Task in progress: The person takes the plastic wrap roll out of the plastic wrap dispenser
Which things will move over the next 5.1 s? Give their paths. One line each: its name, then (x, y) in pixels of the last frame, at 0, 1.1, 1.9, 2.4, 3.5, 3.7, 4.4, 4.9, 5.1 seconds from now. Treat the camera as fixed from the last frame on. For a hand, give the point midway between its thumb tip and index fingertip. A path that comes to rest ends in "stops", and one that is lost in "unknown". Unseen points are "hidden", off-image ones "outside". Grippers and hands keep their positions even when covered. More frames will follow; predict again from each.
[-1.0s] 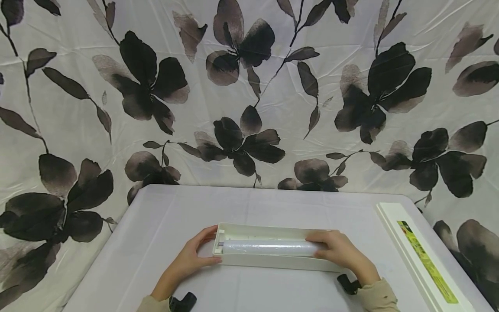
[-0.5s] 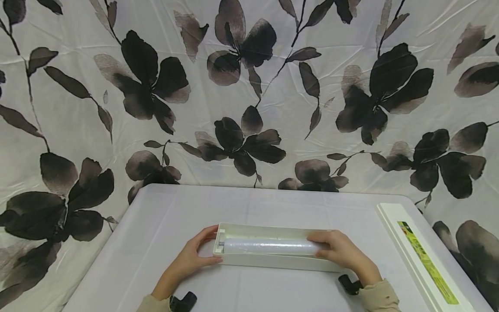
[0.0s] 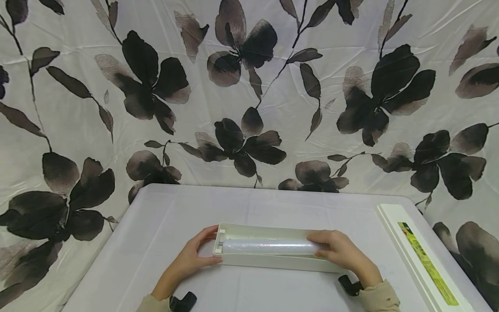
clear plastic wrap roll: (278, 248) (279, 244) (281, 238) (285, 233) (309, 231) (313, 232) (325, 236) (340, 231) (344, 231)
right hand: (303, 244) (306, 242) (309, 240) (313, 236) (337, 242) (341, 245) (354, 254) (366, 256) (370, 257)

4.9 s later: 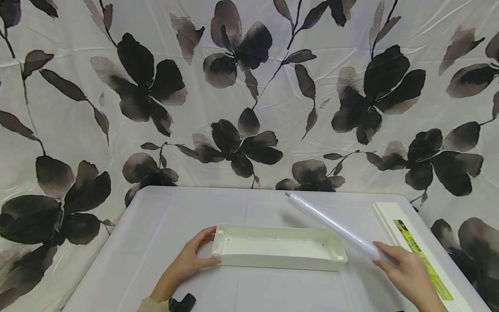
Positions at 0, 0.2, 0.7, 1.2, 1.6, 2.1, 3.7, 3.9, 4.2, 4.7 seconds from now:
clear plastic wrap roll: (338, 228) (342, 228) (349, 225) (356, 227) (363, 232) (374, 245) hidden hidden hidden (379, 255)
right hand: (364, 251) (367, 252) (370, 254) (373, 258) (376, 262) (382, 269) unknown

